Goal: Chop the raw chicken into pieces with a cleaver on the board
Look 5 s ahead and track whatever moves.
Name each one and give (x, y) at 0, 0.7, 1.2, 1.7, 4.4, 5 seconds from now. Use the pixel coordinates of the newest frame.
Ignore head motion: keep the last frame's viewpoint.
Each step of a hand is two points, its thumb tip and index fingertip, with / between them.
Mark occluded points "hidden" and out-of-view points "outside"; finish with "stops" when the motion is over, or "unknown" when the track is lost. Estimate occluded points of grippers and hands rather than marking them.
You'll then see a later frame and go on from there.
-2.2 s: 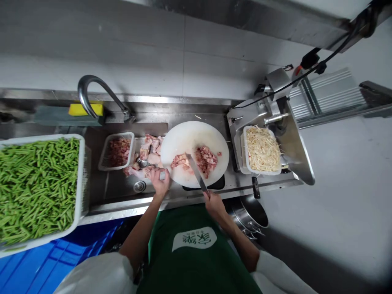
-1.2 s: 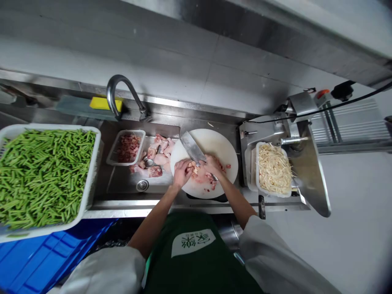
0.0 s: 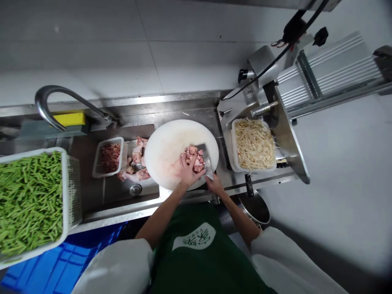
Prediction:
steel cleaver: (205, 158) (194, 157) (118, 165) (177, 175) (184, 170) (194, 161)
pile of diced chicken: (195, 159) (188, 159) (81, 162) (83, 158) hidden hidden
raw chicken leg: (135, 175) (135, 175) (135, 175) (135, 175) (131, 177) (171, 170)
left hand: (203, 170)/(195, 155) (198, 166)/(190, 155) (103, 161)/(91, 156) (128, 152)/(132, 148) (128, 178)/(132, 180) (166, 182)/(166, 187)
right hand: (202, 177)/(202, 178) (193, 181)/(192, 179) (118, 182)/(120, 180) (171, 191)/(175, 197) (187, 189)/(191, 188) (203, 178)/(204, 181)

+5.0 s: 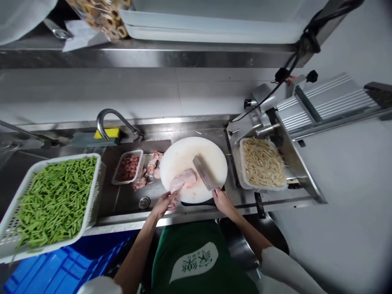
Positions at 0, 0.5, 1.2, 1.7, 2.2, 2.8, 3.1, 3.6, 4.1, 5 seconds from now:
steel cleaver: (205, 173) (191, 170) (193, 169) (190, 167) (195, 178) (189, 147) (187, 172) (189, 166) (187, 160) (191, 181)
raw chicken leg: (183, 180) (182, 184) (179, 186) (180, 185) (179, 185) (178, 186) (177, 186) (177, 185) (178, 185) (177, 188)
left hand: (179, 190)/(178, 195) (177, 195)/(177, 201) stops
right hand: (213, 191)/(214, 194) (200, 189)/(202, 192) (202, 185)/(204, 189) (198, 187)/(201, 189) (203, 195)/(205, 197) (199, 178)/(202, 178) (193, 190)/(196, 192) (197, 187)/(200, 188) (193, 188)/(196, 187) (199, 198)/(201, 201)

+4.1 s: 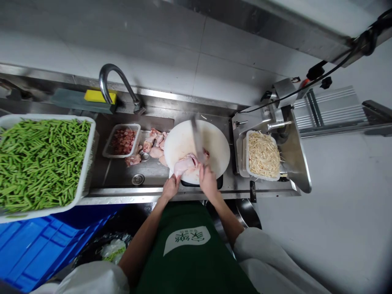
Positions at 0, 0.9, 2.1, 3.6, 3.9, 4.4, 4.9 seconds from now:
steel cleaver: (198, 141) (196, 163) (197, 147) (195, 161) (197, 152) (224, 102) (197, 149)
left hand: (180, 177)/(178, 178) (179, 177)/(178, 179) (179, 178)/(178, 179) (178, 179)/(177, 184) stops
right hand: (202, 169)/(203, 169) (204, 180)/(204, 182) (203, 170)/(204, 172) (202, 177)/(202, 178) (203, 175)/(204, 177) (202, 164)/(204, 160) (202, 170)/(203, 173)

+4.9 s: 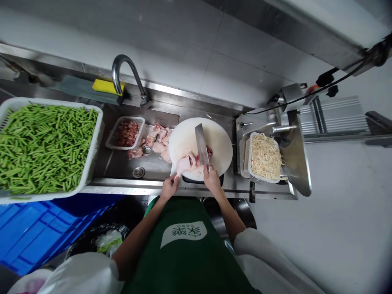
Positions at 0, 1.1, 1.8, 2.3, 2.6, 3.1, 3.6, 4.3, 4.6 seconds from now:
steel cleaver: (202, 145) (202, 143) (198, 145) (239, 99) (185, 153) (190, 152) (186, 152) (194, 147) (193, 141)
right hand: (206, 166)/(206, 169) (208, 159)/(207, 161) (202, 166)/(203, 166) (206, 160)/(207, 155) (191, 172)/(192, 174) (199, 167)/(198, 171) (194, 173)/(195, 174) (201, 164)/(200, 165) (197, 170)/(197, 169)

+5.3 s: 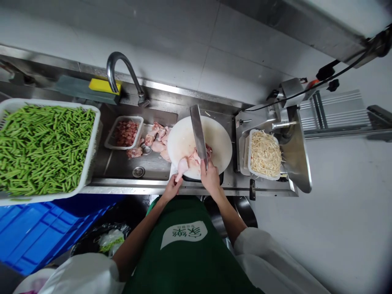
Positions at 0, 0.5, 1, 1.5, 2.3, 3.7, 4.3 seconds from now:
steel cleaver: (198, 134) (186, 148) (194, 136) (187, 149) (184, 148) (180, 153) (178, 147)
right hand: (201, 163)/(202, 162) (195, 171)/(196, 174) (194, 168)/(194, 167) (191, 170)/(191, 177) (192, 170)/(192, 167) (190, 171)/(190, 169) (186, 167)/(186, 168)

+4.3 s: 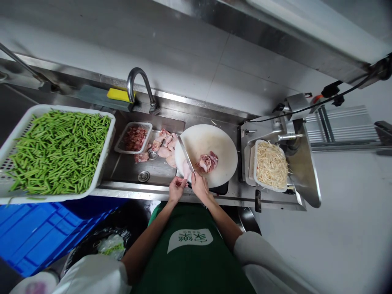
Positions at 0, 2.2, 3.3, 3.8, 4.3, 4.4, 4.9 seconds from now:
steel cleaver: (186, 154) (196, 155) (195, 164) (198, 172) (200, 164) (200, 163) (198, 144)
right hand: (193, 174)/(193, 175) (201, 173)/(201, 168) (201, 181)/(199, 187) (204, 189)/(205, 193) unknown

